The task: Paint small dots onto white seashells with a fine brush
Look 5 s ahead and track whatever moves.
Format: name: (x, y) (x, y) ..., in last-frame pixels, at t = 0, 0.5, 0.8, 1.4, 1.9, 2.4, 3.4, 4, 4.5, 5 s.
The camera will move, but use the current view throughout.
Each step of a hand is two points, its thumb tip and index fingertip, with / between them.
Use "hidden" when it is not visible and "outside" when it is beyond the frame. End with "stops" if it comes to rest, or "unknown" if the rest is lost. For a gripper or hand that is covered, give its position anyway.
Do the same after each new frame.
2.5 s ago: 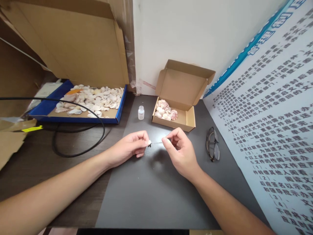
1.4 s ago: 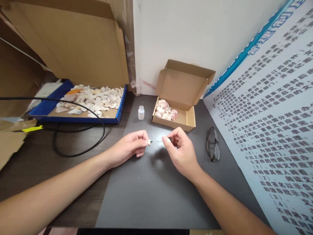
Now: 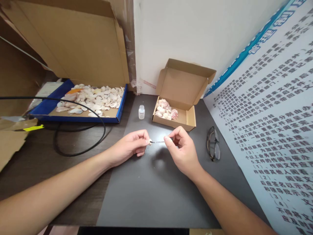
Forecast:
small white seashell: (150, 142) (150, 141) (150, 141) (149, 141) (148, 141) (149, 142) (148, 136) (148, 140) (149, 141) (149, 144)
fine brush with black cap handle: (163, 142) (165, 140) (165, 140) (163, 140) (163, 140) (164, 141) (161, 132) (163, 142) stops
left hand: (153, 141)/(145, 145) (152, 141)/(147, 145) (152, 140)/(148, 143) (151, 140)/(148, 143) (151, 141)/(147, 144) (152, 141)/(147, 144) (151, 136)/(143, 140) (151, 140)/(145, 144) (150, 142)/(148, 145) (151, 145)/(147, 146)
right hand: (165, 138)/(171, 142) (166, 137)/(171, 138) (167, 138)/(172, 138) (164, 139)/(171, 138) (165, 138)/(171, 138) (166, 139)/(172, 139) (166, 129)/(167, 132) (165, 141)/(171, 141) (165, 144)/(172, 143) (167, 145)/(173, 143)

